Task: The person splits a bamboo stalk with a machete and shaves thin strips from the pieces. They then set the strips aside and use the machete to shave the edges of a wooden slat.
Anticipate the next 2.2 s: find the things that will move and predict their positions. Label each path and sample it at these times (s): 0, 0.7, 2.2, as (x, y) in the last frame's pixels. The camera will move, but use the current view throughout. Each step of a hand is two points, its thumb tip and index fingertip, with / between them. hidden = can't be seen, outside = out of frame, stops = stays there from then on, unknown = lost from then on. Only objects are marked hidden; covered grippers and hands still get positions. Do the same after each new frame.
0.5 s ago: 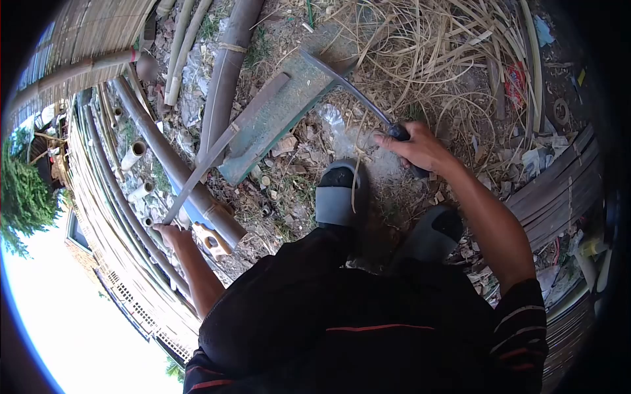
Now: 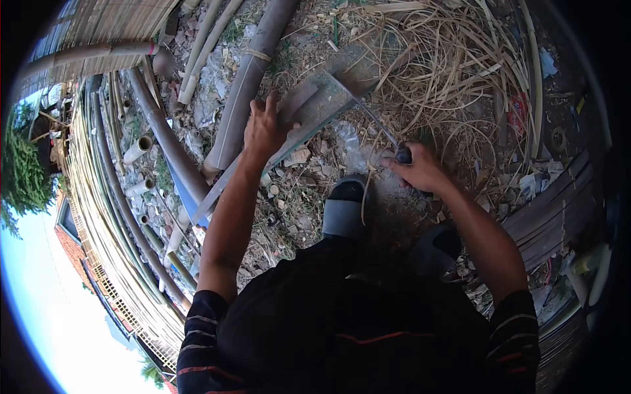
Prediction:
machete with black handle: (375, 118) (373, 92) (388, 110)
flat bamboo slat: (237, 164) (193, 120) (238, 147)
left hand: (294, 121)/(277, 95) (24, 264)/(26, 164) (64, 331)/(99, 316)
right hand: (383, 160)/(399, 163) (407, 138)/(419, 169) (398, 131)/(420, 162)

